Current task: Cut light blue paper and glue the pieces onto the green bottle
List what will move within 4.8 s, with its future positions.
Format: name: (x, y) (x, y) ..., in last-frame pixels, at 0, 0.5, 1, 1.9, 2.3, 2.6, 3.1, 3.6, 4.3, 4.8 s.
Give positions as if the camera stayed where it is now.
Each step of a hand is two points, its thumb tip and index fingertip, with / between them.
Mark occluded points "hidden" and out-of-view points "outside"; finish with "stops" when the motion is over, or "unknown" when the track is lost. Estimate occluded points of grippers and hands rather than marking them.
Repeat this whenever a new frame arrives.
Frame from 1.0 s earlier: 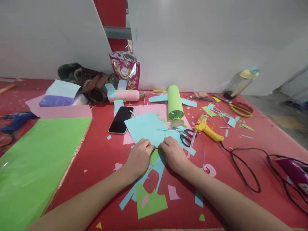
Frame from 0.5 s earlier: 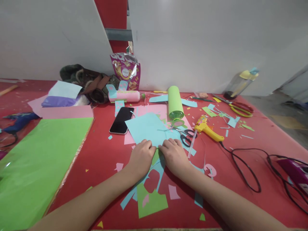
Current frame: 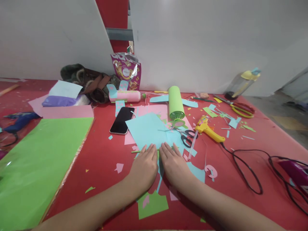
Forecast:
thin rolled green paper tube: (158, 151) (159, 152) (155, 154) (158, 155) (157, 155) (158, 155) (157, 150) (148, 140) (148, 145) (147, 145)
yellow hot glue gun: (207, 129) (207, 129) (207, 129) (207, 129) (207, 129) (207, 129) (207, 129) (207, 129) (204, 129) (211, 120)
left hand: (154, 159)/(157, 150) (153, 166)/(160, 156) (155, 166)/(161, 152) (151, 153)/(154, 158) (154, 153)/(155, 158) (156, 156)/(158, 154) (152, 152)/(157, 148) (149, 142)/(146, 137) (150, 145)/(146, 141) (151, 143)/(145, 141)
right hand: (164, 158)/(159, 148) (159, 172)/(158, 155) (165, 155)/(161, 157) (163, 155)/(160, 156) (163, 154)/(160, 155) (166, 153)/(162, 156) (166, 153)/(159, 151) (204, 131)/(206, 121) (212, 137)/(213, 130) (204, 131)/(205, 131)

